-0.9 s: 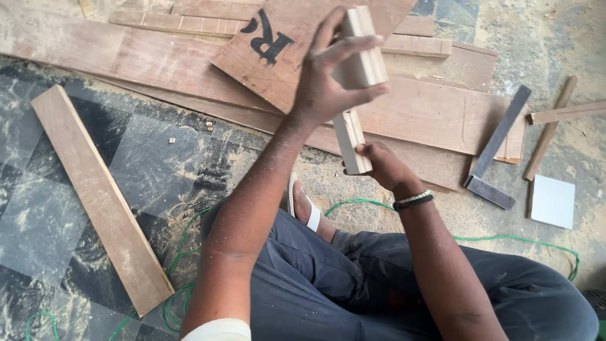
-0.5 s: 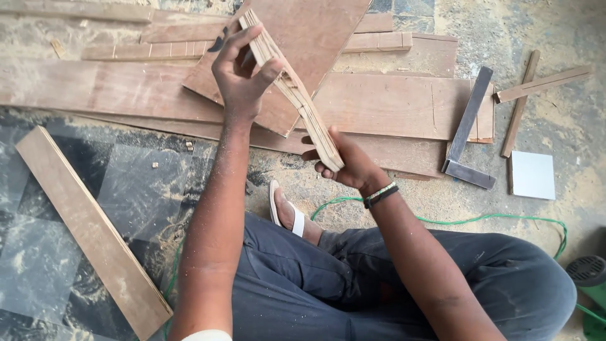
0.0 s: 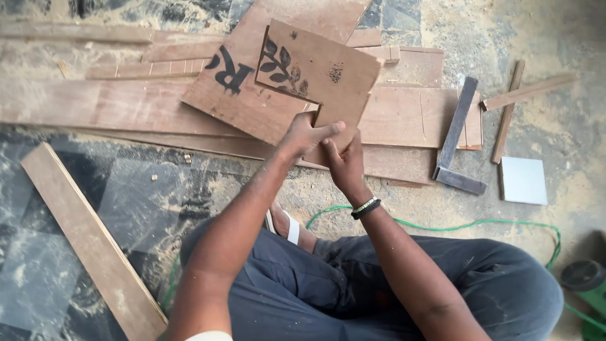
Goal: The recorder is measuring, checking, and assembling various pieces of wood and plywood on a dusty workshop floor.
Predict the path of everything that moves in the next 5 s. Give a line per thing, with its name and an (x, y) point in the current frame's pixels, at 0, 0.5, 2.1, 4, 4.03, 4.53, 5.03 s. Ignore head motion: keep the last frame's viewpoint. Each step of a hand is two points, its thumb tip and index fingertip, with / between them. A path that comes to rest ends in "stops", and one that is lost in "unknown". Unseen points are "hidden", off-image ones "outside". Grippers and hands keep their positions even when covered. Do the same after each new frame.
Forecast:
L-shaped plywood piece with leaf print: (324, 78) (157, 154) (204, 233) stops
metal try square: (454, 135) (454, 135) (454, 135) (416, 139) (411, 141) (312, 286) hidden
thin flat wooden strip: (528, 92) (528, 92) (528, 92) (528, 92) (528, 92) (518, 113) (535, 173)
left hand: (340, 127)/(337, 122) (191, 182)/(165, 184) outside/(267, 335) (452, 206)/(456, 155) (456, 204)/(465, 151) (331, 298)/(306, 305) outside
right hand: (326, 139)/(338, 131) (368, 133)/(364, 136) (438, 137)/(442, 128) (475, 192)/(466, 175) (473, 193)/(463, 177) (504, 129)/(491, 110) (513, 206)/(504, 200)

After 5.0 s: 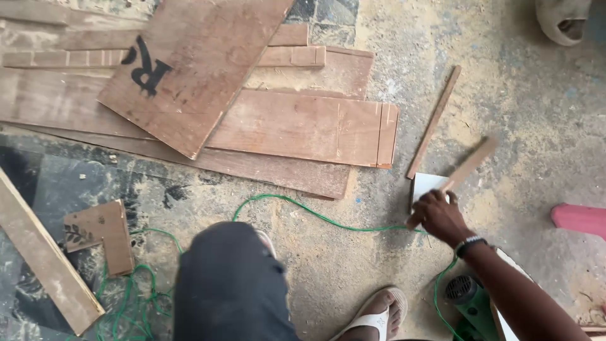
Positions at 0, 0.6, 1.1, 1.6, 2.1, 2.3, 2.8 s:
thin flat wooden strip: (456, 178) (389, 242) (378, 263) (423, 266) (501, 209) (508, 190) (488, 185)
wide plywood board with black R lettering: (194, 62) (194, 62) (194, 62) (194, 62) (194, 62) (194, 62) (217, 99)
left hand: outside/(201, 330) (354, 262)/(344, 236) (371, 248)/(367, 243) (346, 245)/(339, 244) (217, 192)/(215, 199) (210, 185)/(216, 196) (240, 175)/(232, 183)
right hand: (416, 218)/(411, 209) (352, 265)/(350, 252) (378, 270)/(378, 246) (399, 262)/(394, 242) (476, 205)/(478, 192) (491, 192)/(495, 179) (490, 187)/(502, 167)

